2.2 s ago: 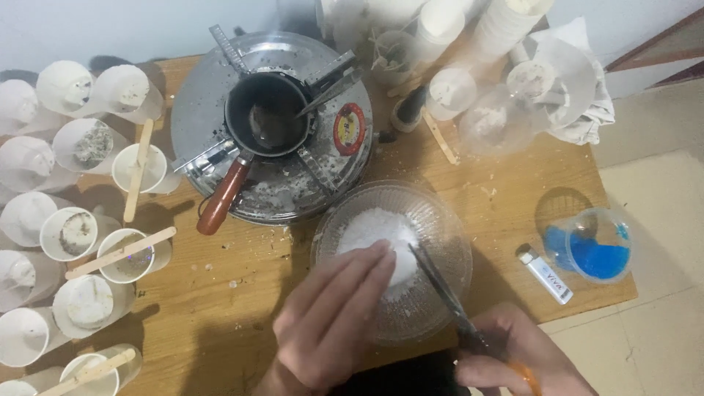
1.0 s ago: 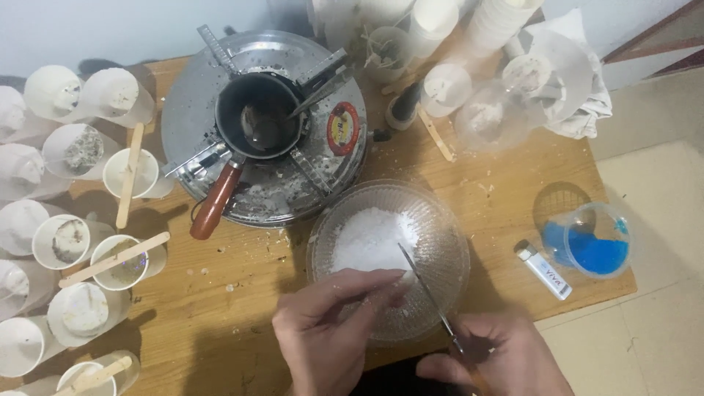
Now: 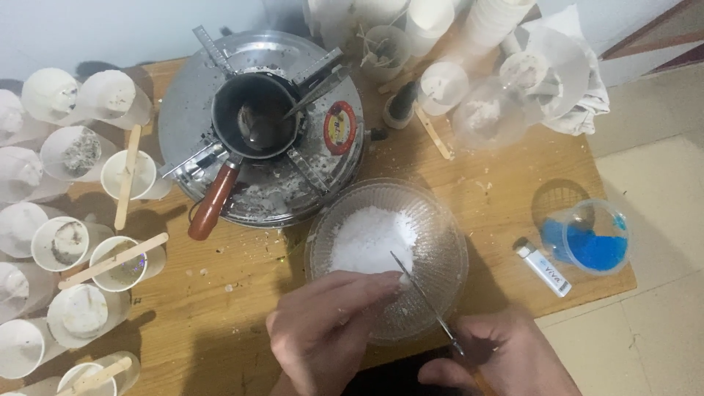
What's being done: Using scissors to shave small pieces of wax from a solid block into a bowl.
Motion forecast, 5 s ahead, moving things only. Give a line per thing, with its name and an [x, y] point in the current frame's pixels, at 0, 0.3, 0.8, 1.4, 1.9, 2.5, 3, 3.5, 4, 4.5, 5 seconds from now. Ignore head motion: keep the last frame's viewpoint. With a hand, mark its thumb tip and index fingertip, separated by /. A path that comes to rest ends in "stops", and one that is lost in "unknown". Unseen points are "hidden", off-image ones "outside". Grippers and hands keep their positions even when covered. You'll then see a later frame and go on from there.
orange-handled scissors: [447, 331] [446, 333] [445, 337] [445, 342] [447, 347] [447, 351] [451, 358] [444, 349] [448, 346] [465, 329] [464, 319]
small white wax piece: [404, 279] [399, 281] [400, 284] [394, 286] [393, 288] [393, 288] [397, 298] [387, 285] [379, 280] [373, 265] [382, 272]
left hand: [393, 290]/[395, 283] [392, 291]/[386, 284] [393, 293]/[388, 285] [388, 292]/[387, 285] [387, 296]/[385, 288] [393, 302]/[379, 291] [390, 305]/[380, 278] [327, 222]/[419, 226] [316, 208]/[413, 209] [271, 214]/[398, 184] [294, 221]/[417, 199]
right hand: [411, 370]/[461, 374] [411, 378]/[451, 374] [409, 384]/[465, 381] [421, 386]/[465, 377] [421, 388]/[462, 383] [423, 394]/[469, 384] [425, 393]/[460, 383] [418, 386]/[470, 377] [425, 385]/[466, 376] [443, 368]/[496, 357] [446, 348]/[502, 347]

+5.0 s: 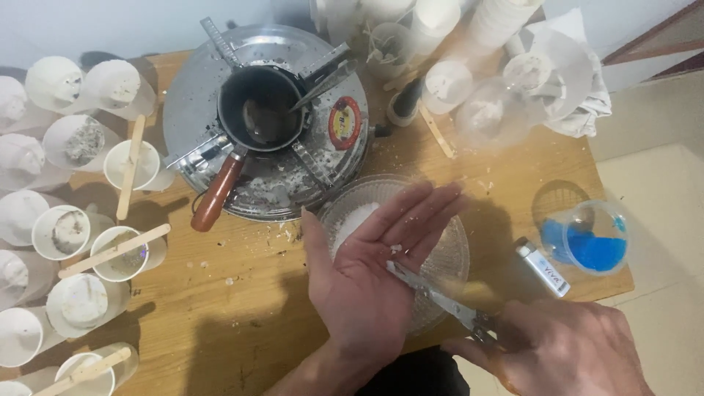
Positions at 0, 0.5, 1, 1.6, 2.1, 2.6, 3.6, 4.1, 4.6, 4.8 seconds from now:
orange-handled scissors: [468, 317] [465, 314] [463, 306] [464, 304] [464, 305] [478, 302] [481, 308] [485, 303] [477, 301] [472, 300]
left hand: [304, 213]/[428, 193] [297, 207]/[420, 183] [310, 199]/[422, 181] [315, 197]/[420, 180] [302, 201]/[423, 180] [295, 200]/[418, 175] [311, 194]/[432, 184] [327, 196]/[435, 202] [328, 202]/[441, 213] [325, 203]/[434, 214]
right hand: [449, 345]/[505, 345] [449, 338]/[467, 302] [460, 317]/[509, 327] [474, 312]/[525, 338] [466, 315]/[533, 339] [460, 311]/[532, 324] [479, 329]/[552, 340] [481, 316]/[525, 312] [479, 312]/[535, 312] [474, 305]/[543, 320]

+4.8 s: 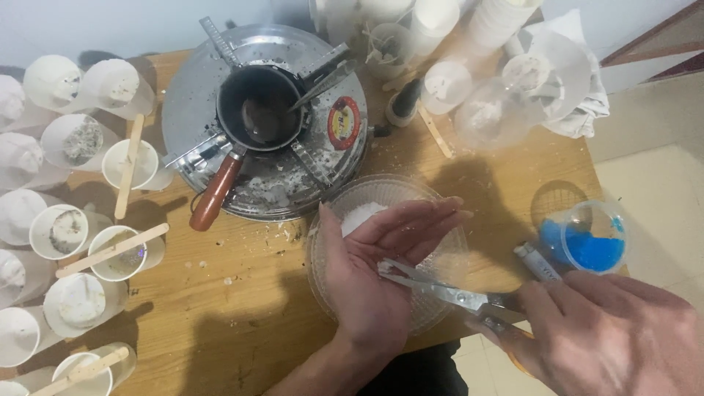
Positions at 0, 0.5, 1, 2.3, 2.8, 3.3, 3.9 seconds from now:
orange-handled scissors: [472, 301] [470, 299] [488, 294] [458, 303] [457, 300] [473, 297] [468, 296]
small white wax piece: [385, 267] [382, 267] [381, 259] [380, 259] [378, 255] [393, 249] [392, 247]
left hand: [325, 204]/[434, 215] [324, 205]/[432, 215] [307, 196]/[417, 195] [301, 206]/[417, 209] [297, 203]/[413, 201] [269, 200]/[421, 169] [271, 194]/[408, 145]
right hand: [474, 307]/[543, 321] [511, 300]/[532, 332] [493, 302]/[518, 305] [456, 326]/[512, 323] [461, 314]/[518, 329] [453, 312]/[531, 326] [454, 295]/[530, 333]

